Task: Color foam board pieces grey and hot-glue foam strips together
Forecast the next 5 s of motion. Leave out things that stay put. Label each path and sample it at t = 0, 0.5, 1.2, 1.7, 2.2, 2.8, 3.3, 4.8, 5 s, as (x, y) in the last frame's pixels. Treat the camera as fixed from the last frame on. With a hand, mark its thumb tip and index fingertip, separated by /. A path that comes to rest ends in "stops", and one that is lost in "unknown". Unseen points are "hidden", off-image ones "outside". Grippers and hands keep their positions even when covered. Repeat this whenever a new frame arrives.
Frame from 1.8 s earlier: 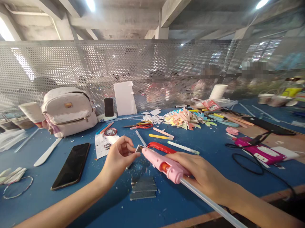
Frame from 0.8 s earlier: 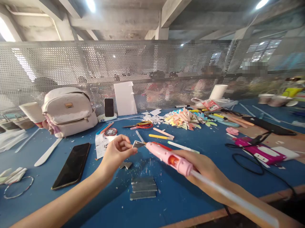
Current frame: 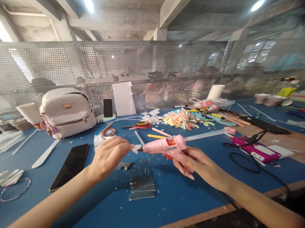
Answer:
pink hot glue gun: (169, 147) (168, 149) (170, 146) (172, 160) (164, 162) (171, 154) (170, 153) (168, 150) (167, 150)
triangular foam piece with a dot: (136, 149) (136, 150) (136, 149) (135, 145) (137, 147) (133, 142) (136, 149) stops
left hand: (129, 149)/(132, 148) (127, 150)/(134, 151) (131, 151)/(131, 150) (132, 144)/(131, 142) (134, 147)/(132, 143) (130, 141)/(129, 137) (131, 147)/(129, 146) stops
right hand: (176, 154)/(175, 166) (175, 155)/(178, 168) (176, 152)/(177, 165) (180, 170)/(167, 159) (172, 168)/(162, 155) (177, 162)/(170, 159) (177, 163)/(183, 176) (176, 159)/(178, 168) (175, 159)/(179, 168)

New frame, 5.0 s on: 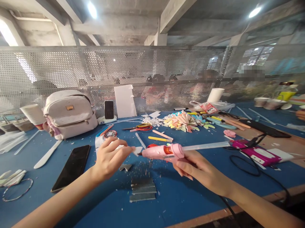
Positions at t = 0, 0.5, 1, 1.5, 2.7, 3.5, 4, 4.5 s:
pink hot glue gun: (168, 152) (170, 150) (168, 152) (181, 138) (198, 136) stops
triangular foam piece with a dot: (138, 151) (138, 151) (138, 152) (136, 146) (131, 145) (130, 146) (125, 142) (124, 141)
left hand: (131, 151)/(132, 148) (131, 151)/(133, 149) (131, 152)/(133, 149) (133, 144)/(130, 142) (128, 142)/(128, 140) (127, 142)/(127, 139) (121, 139)/(121, 136) (120, 138)/(120, 135)
right hand: (176, 160)/(179, 170) (178, 159)/(180, 168) (175, 159)/(178, 170) (188, 147)/(190, 159) (198, 140)/(200, 146) (161, 122)/(162, 122) (154, 115)/(156, 113) (144, 114)/(145, 112)

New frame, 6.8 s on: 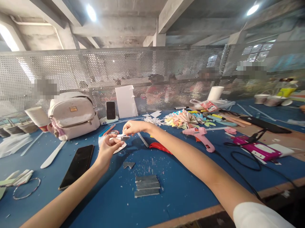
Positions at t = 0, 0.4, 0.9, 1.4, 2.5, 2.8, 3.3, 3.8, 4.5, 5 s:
triangular foam piece with a dot: (119, 139) (119, 138) (119, 139) (119, 138) (119, 138) (123, 138) (125, 140) (121, 149) (125, 181) (127, 184)
bunch of grey and white foam strips: (147, 186) (147, 186) (147, 186) (147, 186) (147, 186) (147, 186) (147, 186) (147, 186) (149, 172) (147, 169)
left hand: (119, 137)/(119, 135) (118, 137)/(118, 135) (118, 137)/(119, 135) (119, 138)/(119, 136) (119, 138)/(119, 136) (120, 138)/(120, 135) (124, 141)/(124, 136) (123, 152)/(121, 147) (124, 172)/(118, 177) (125, 184)/(123, 177)
right hand: (120, 137)/(119, 135) (119, 137)/(118, 135) (120, 135)/(119, 133) (120, 134)/(119, 133) (120, 135)/(118, 135) (123, 130)/(122, 130) (147, 105)/(147, 103) (135, 119)/(132, 113) (152, 179)/(150, 167) (131, 172)/(128, 162)

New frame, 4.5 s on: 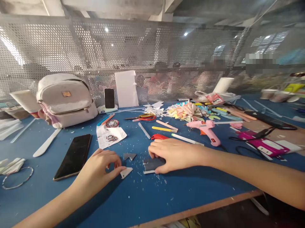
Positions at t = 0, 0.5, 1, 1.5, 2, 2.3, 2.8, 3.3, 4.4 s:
triangular foam piece with a dot: (126, 172) (127, 174) (120, 172) stops
notched fish-tail foam piece: (129, 156) (129, 155) (131, 156) (139, 153) (178, 155) (179, 154) (182, 155) (186, 156) (186, 156)
bunch of grey and white foam strips: (153, 165) (152, 164) (152, 164) (152, 164) (157, 160) (160, 160) (147, 140) (145, 149) (137, 146)
left hand: (126, 165)/(118, 170) (126, 176)/(124, 169) (114, 170)/(125, 156) (125, 163)/(128, 156) (154, 174)/(158, 150) (154, 171)/(163, 148) (145, 136)/(147, 134) unknown
right hand: (156, 172)/(154, 160) (133, 165)/(130, 153) (132, 158)/(129, 153) (147, 152)/(136, 149) (181, 153)/(176, 150) (179, 150)/(176, 148) (157, 169)/(154, 128) (134, 168)/(134, 130) (138, 164)/(132, 138)

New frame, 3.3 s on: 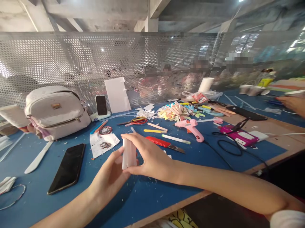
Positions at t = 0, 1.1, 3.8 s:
bunch of grey and white foam strips: (129, 153) (128, 151) (128, 165)
right hand: (123, 171)/(121, 136) (129, 167)/(123, 143) (133, 183)/(124, 153)

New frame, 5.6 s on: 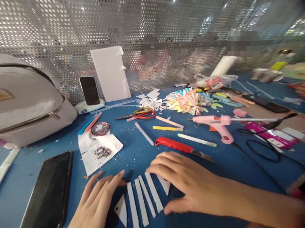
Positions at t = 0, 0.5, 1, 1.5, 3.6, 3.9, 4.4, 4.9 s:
red and yellow scissors: (140, 114) (140, 114) (140, 114) (140, 114) (140, 114) (140, 114) (139, 115) (161, 102)
right hand: (162, 212)/(148, 174) (149, 214)/(133, 179) (152, 219)/(134, 180) (146, 221)/(125, 181) (161, 185)/(149, 158) (146, 118)/(144, 115) (145, 116)/(143, 109) (153, 115)/(152, 114)

